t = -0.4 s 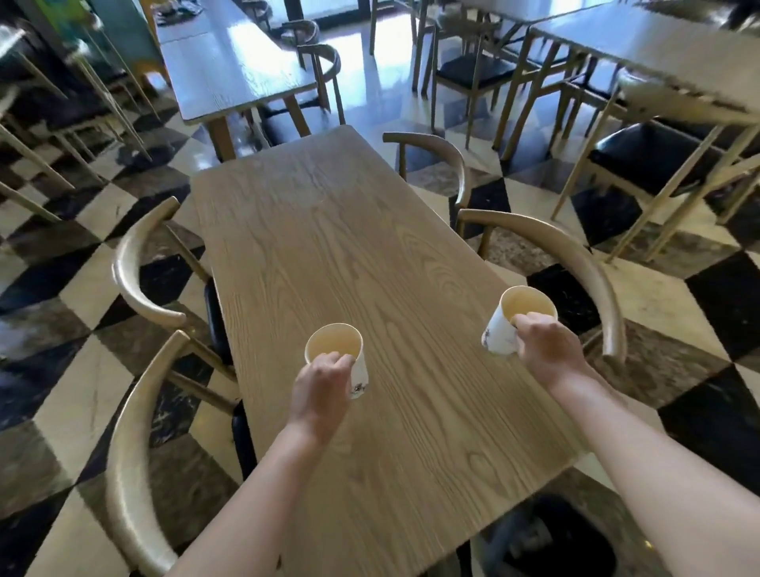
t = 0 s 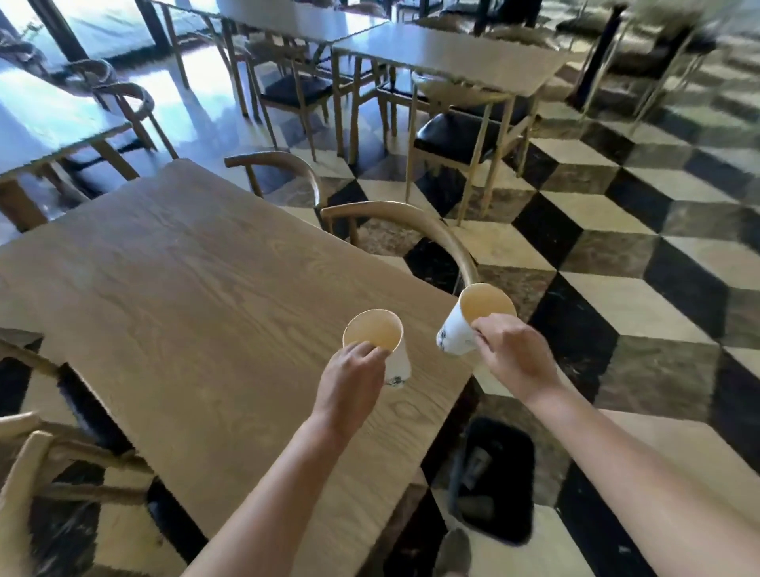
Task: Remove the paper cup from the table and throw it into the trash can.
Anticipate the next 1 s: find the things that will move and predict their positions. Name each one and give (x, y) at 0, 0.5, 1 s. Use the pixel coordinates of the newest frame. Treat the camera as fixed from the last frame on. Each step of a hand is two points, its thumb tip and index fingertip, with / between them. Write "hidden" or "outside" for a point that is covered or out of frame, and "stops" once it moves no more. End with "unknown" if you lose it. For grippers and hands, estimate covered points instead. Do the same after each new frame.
white paper cup: (379, 344) (538, 406) (513, 439)
white paper cup: (474, 318) (598, 434) (556, 474)
left hand: (369, 380)/(382, 365) (513, 427)/(533, 418) (496, 450)/(502, 450)
right hand: (482, 340)/(481, 338) (605, 464)/(603, 461) (561, 515)/(557, 500)

